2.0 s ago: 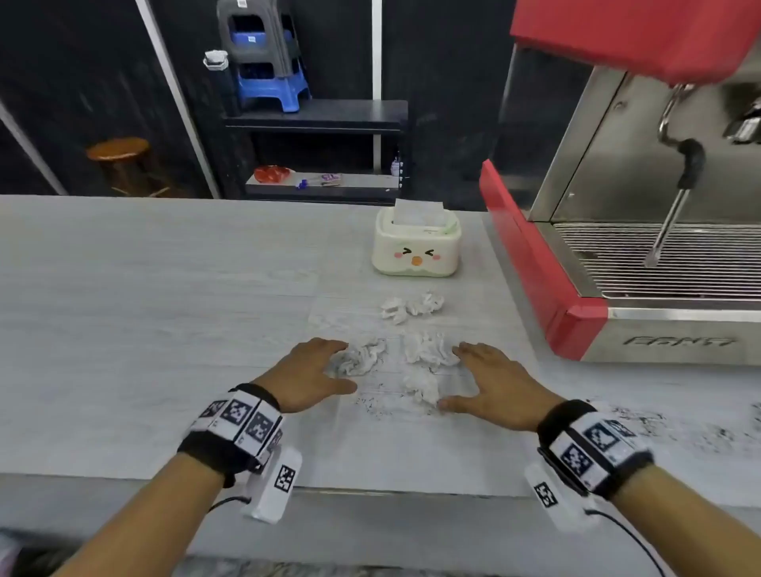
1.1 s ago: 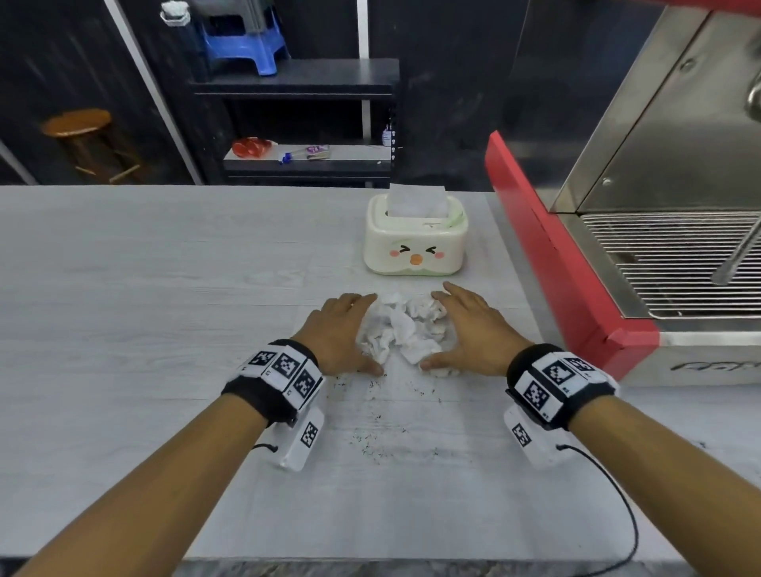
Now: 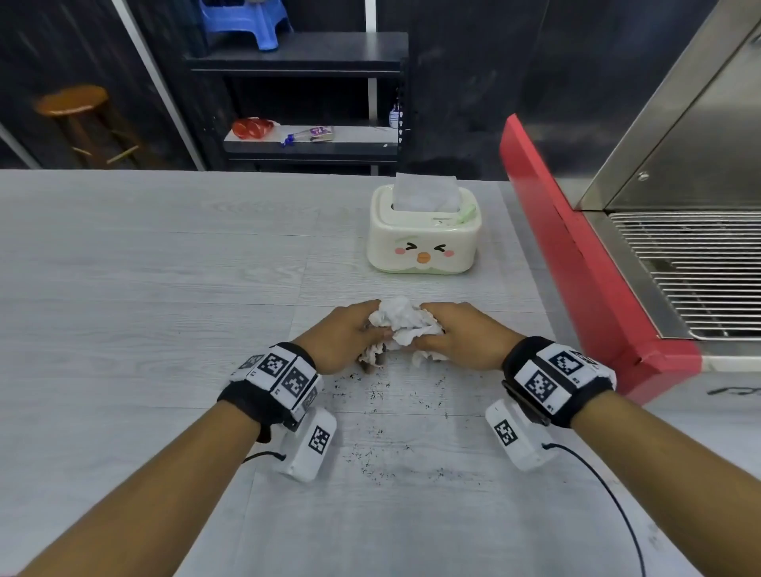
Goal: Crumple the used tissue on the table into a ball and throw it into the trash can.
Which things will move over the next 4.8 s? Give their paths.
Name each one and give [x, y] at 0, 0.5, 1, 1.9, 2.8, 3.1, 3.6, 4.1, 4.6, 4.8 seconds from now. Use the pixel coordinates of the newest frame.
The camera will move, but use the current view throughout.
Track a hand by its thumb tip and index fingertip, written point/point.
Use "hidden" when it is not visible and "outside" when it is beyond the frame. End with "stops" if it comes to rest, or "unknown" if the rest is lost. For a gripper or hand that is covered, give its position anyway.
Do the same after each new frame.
crumpled used white tissues: [402, 324] [404, 312] [414, 355] outside outside outside outside outside outside outside
left hand: [395, 330]/[404, 317] [393, 289]/[418, 295] [405, 341]/[403, 354] outside outside outside outside outside outside outside
right hand: [403, 340]/[408, 336] [410, 300]/[420, 331] [420, 345]/[430, 362] outside outside outside outside outside outside outside

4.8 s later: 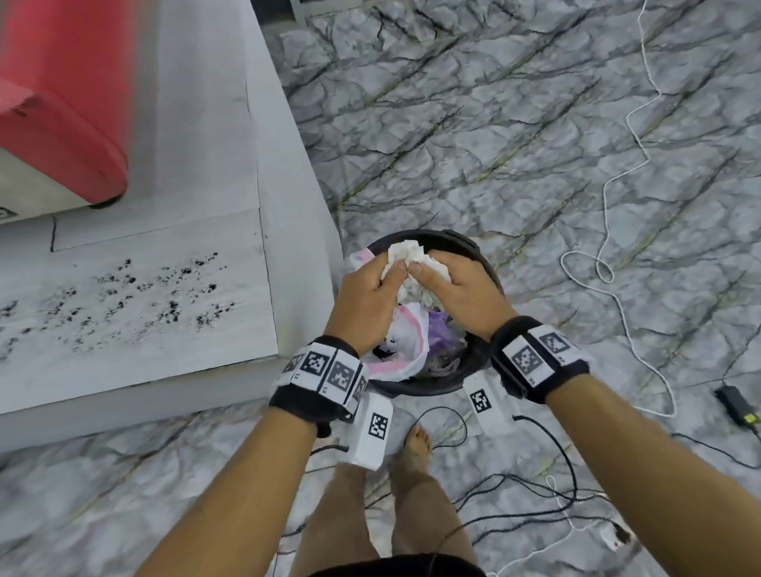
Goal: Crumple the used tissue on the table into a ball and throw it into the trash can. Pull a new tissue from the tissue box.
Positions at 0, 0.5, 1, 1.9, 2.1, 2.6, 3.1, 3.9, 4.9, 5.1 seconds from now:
crumpled used white tissues: [409, 265] [393, 303] [393, 336] hidden hidden hidden hidden hidden hidden hidden
left hand: [402, 255]/[417, 252] [386, 294]/[391, 298] [380, 321]/[376, 321] [346, 389]/[354, 395] [295, 428]/[305, 432] [24, 565]/[50, 559] outside outside outside outside
right hand: [412, 261]/[430, 288] [392, 295]/[397, 294] [392, 330]/[396, 318] [354, 389]/[357, 390] [300, 426]/[304, 424] [18, 565]/[41, 547] outside outside outside outside

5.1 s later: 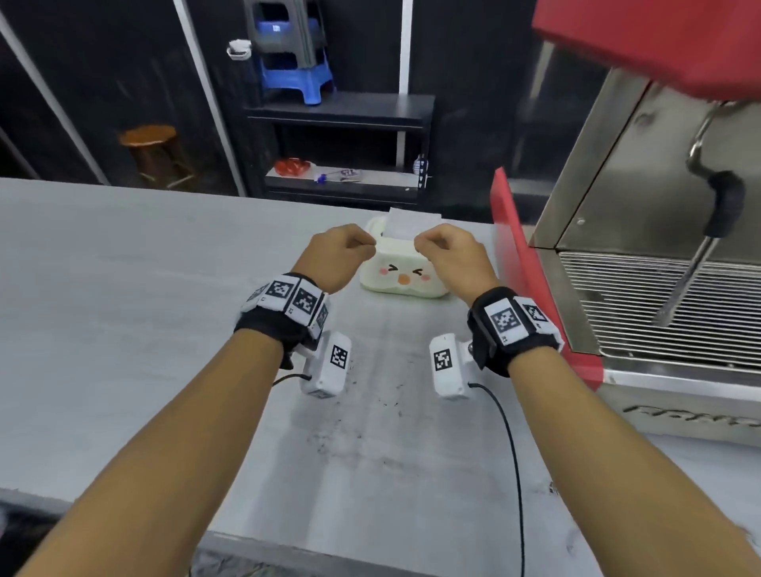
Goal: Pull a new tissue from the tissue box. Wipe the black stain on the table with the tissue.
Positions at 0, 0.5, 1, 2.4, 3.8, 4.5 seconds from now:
flat white tissue sheet: [411, 222] [411, 222] [412, 224] [337, 315] [241, 400] [324, 428]
left hand: [372, 245]/[374, 240] [387, 213]/[383, 206] [396, 224]/[392, 210] [324, 308]/[305, 315] [237, 370]/[253, 362] [244, 402]/[258, 382]
right hand: [420, 238]/[416, 240] [424, 214]/[434, 207] [423, 225]/[434, 216] [345, 300]/[368, 315] [214, 434]/[237, 378] [266, 479]/[293, 415]

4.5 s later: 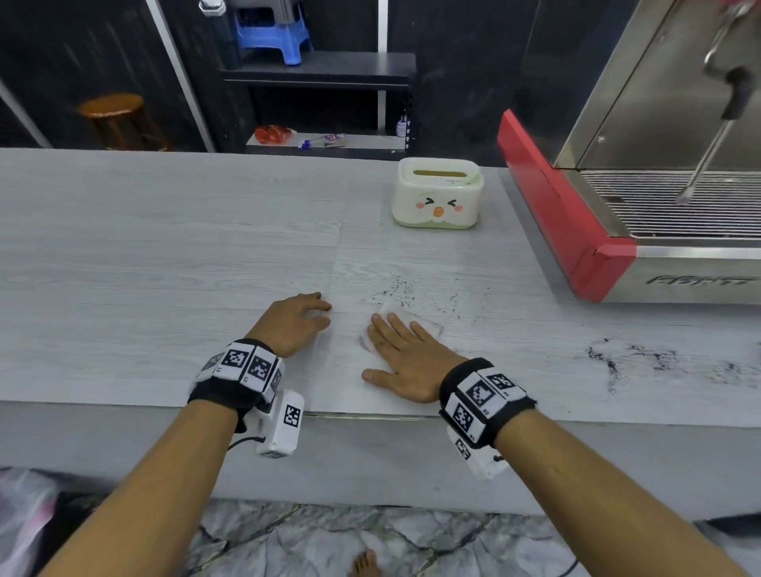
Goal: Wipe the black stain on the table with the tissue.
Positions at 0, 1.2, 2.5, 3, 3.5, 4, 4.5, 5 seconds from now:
flat white tissue sheet: [402, 332] [464, 349] [373, 315] [400, 317] [372, 293] [389, 297] [403, 282] [387, 278]
left hand: [329, 317]/[332, 303] [338, 341]/[338, 310] [329, 311]/[327, 286] [328, 316]/[328, 293] [327, 308]/[327, 277] [327, 310]/[329, 278] [348, 298]/[347, 265] [343, 299]/[341, 262]
right hand: [365, 372]/[370, 326] [414, 360]/[432, 323] [339, 329]/[358, 298] [367, 333]/[383, 301] [340, 308]/[360, 282] [356, 312]/[369, 286] [369, 286]/[387, 270] [361, 279]/[374, 268]

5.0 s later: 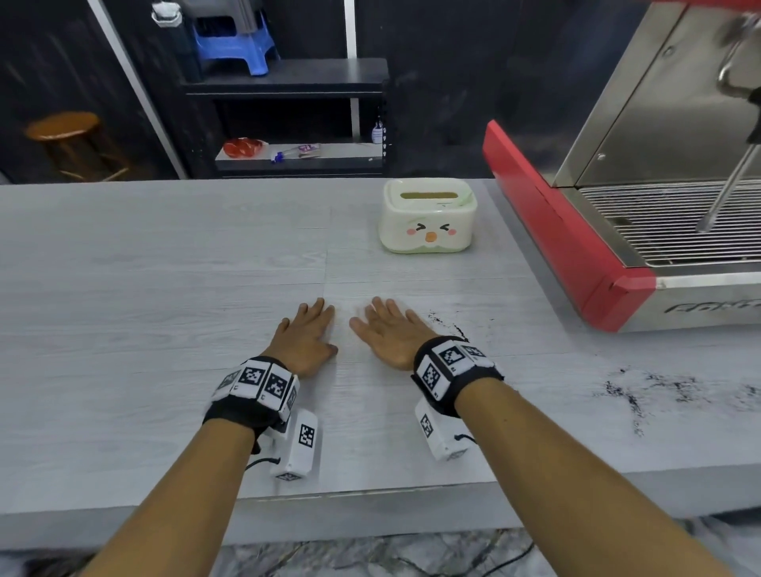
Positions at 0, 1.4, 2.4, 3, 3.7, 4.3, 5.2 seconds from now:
flat white tissue sheet: [383, 319] [504, 310] [496, 350] [481, 325] [481, 395] [535, 371] [555, 345]
left hand: [336, 346]/[330, 303] [410, 344]/[393, 307] [414, 345]/[403, 306] [413, 342]/[405, 308] [425, 386]/[413, 343] [427, 368]/[415, 327] [444, 352]/[429, 314]
right hand: [355, 325]/[367, 307] [506, 302]/[481, 281] [488, 353]/[478, 337] [491, 334]/[466, 325] [453, 435]/[450, 373] [492, 385]/[496, 337] [508, 351]/[522, 315]

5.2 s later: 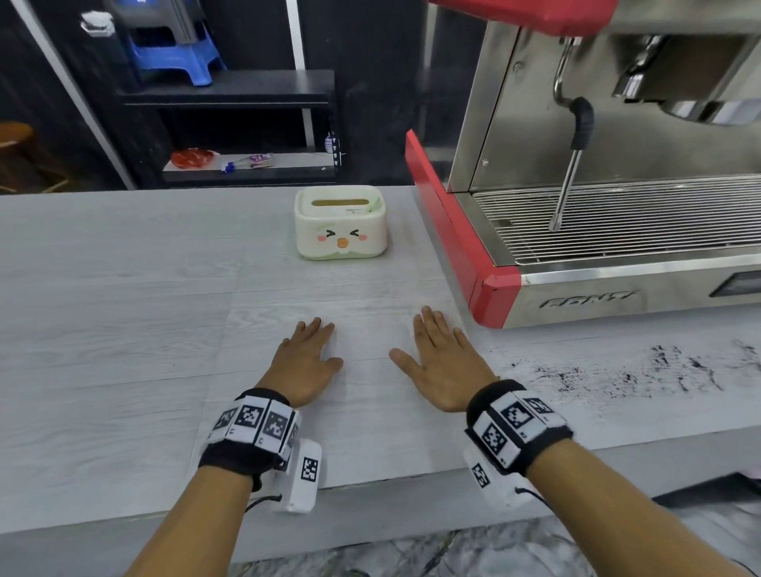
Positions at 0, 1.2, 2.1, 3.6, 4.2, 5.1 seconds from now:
flat white tissue sheet: [442, 343] [424, 372] [479, 407] [498, 396] [477, 364] [475, 362]
left hand: [340, 355]/[331, 319] [367, 367]/[361, 326] [404, 386]/[387, 350] [409, 392]/[396, 355] [413, 388]/[401, 352] [416, 390]/[402, 353]
right hand: [394, 351]/[418, 316] [378, 382]/[404, 344] [453, 430]/[441, 374] [469, 413]/[462, 366] [445, 376]/[447, 334] [440, 378]/[449, 334]

